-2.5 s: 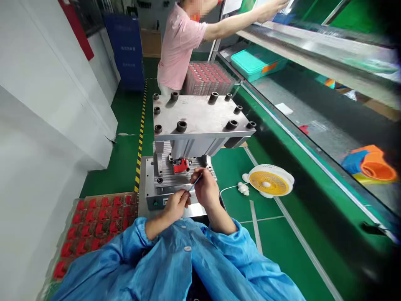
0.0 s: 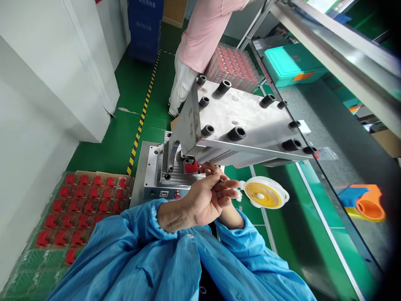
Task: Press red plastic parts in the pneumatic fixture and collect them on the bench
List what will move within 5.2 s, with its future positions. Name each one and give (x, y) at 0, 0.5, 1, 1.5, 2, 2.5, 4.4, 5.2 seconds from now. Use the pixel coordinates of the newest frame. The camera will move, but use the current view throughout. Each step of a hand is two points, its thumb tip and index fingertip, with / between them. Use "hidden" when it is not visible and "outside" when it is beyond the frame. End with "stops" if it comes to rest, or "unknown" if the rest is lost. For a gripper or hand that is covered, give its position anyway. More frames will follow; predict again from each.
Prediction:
silver L-shaped hex key: (210, 170) (208, 176) (207, 182) (199, 189) (201, 185) (198, 177) hidden hidden

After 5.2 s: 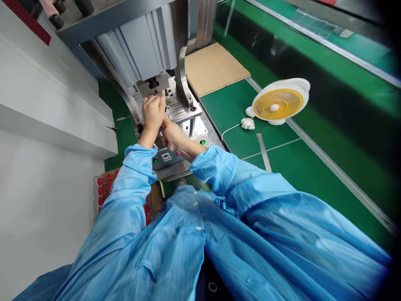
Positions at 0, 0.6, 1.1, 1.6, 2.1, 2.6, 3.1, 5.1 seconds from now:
left hand: (166, 97)/(166, 107) (163, 98)/(165, 109) (162, 100)/(165, 110) (160, 111)/(166, 120) (167, 121)/(173, 130) (165, 109)/(171, 116) (165, 106)/(169, 116) (163, 111)/(167, 120)

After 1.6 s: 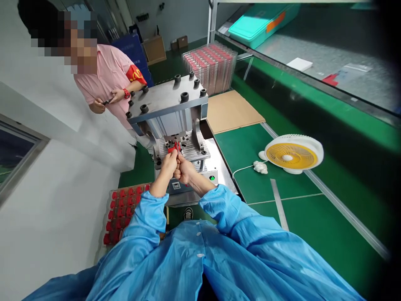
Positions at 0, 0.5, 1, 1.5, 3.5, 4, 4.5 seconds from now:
left hand: (178, 150)/(182, 157) (182, 159)/(186, 167) (182, 149)/(186, 155) (182, 147)/(184, 154) (180, 150)/(182, 157) (181, 152)/(183, 161) (182, 153)/(185, 162)
right hand: (178, 152)/(181, 163) (180, 166)/(179, 168) (180, 154)/(185, 165) (180, 156)/(184, 165) unknown

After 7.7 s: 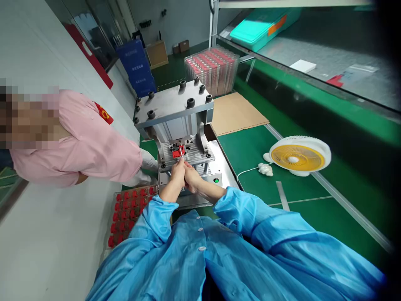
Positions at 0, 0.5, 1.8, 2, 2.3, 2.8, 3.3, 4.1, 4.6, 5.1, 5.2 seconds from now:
silver L-shaped hex key: (182, 157) (187, 157) (187, 157) (188, 157) (189, 157) (198, 158) (194, 159) (192, 158) (188, 159) stops
left hand: (183, 153)/(185, 163) (191, 158)/(194, 163) (189, 165)/(190, 161) (187, 164)/(188, 160) (188, 162)/(189, 160) (180, 157)/(182, 153) (185, 157)/(184, 151) (185, 156)/(182, 150) stops
right hand: (181, 161)/(182, 166) (187, 163)/(192, 175) (184, 162)/(186, 169) (185, 162)/(187, 171) (189, 163)/(190, 171) (195, 160)/(197, 169) (191, 164)/(191, 172) (190, 164)/(189, 170) (183, 163)/(180, 171) (178, 161)/(183, 170) (181, 162)/(185, 171)

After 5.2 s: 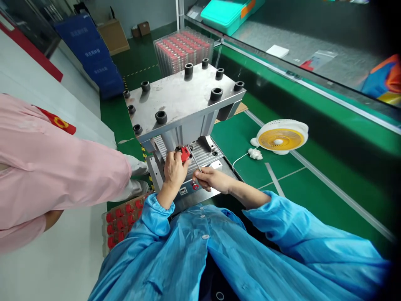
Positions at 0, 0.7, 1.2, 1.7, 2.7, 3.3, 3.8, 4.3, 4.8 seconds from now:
silver L-shaped hex key: (197, 165) (224, 150) (201, 167) (201, 171) (201, 168) (196, 154) (192, 169) (187, 168) (205, 154)
left hand: (187, 160)/(182, 156) (186, 164)/(179, 157) (186, 172)/(185, 162) (189, 170)/(191, 159) (195, 163)/(199, 157) (195, 155)/(196, 149) (185, 165)/(183, 157) (182, 164)/(181, 155) (184, 163)/(180, 155)
right hand: (193, 173)/(195, 181) (236, 141)/(218, 164) (194, 165)/(199, 173) (187, 161)/(197, 165) (198, 170)/(205, 178) (194, 156)/(198, 157) (195, 182)/(202, 187) (186, 170)/(191, 177) (195, 154)/(191, 156)

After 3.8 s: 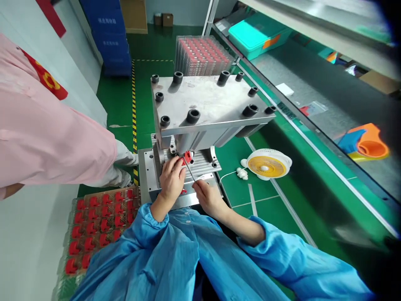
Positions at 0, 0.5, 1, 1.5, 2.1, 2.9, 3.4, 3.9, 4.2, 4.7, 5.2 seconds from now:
silver L-shaped hex key: (190, 173) (187, 171) (211, 163) (205, 165) (197, 169) (195, 160) (193, 155) (192, 156) (191, 168) (204, 170) (205, 167)
right hand: (191, 187)/(196, 193) (186, 173)/(189, 181) (201, 160)/(194, 161) (185, 153)/(182, 156) (189, 157)/(189, 168) unknown

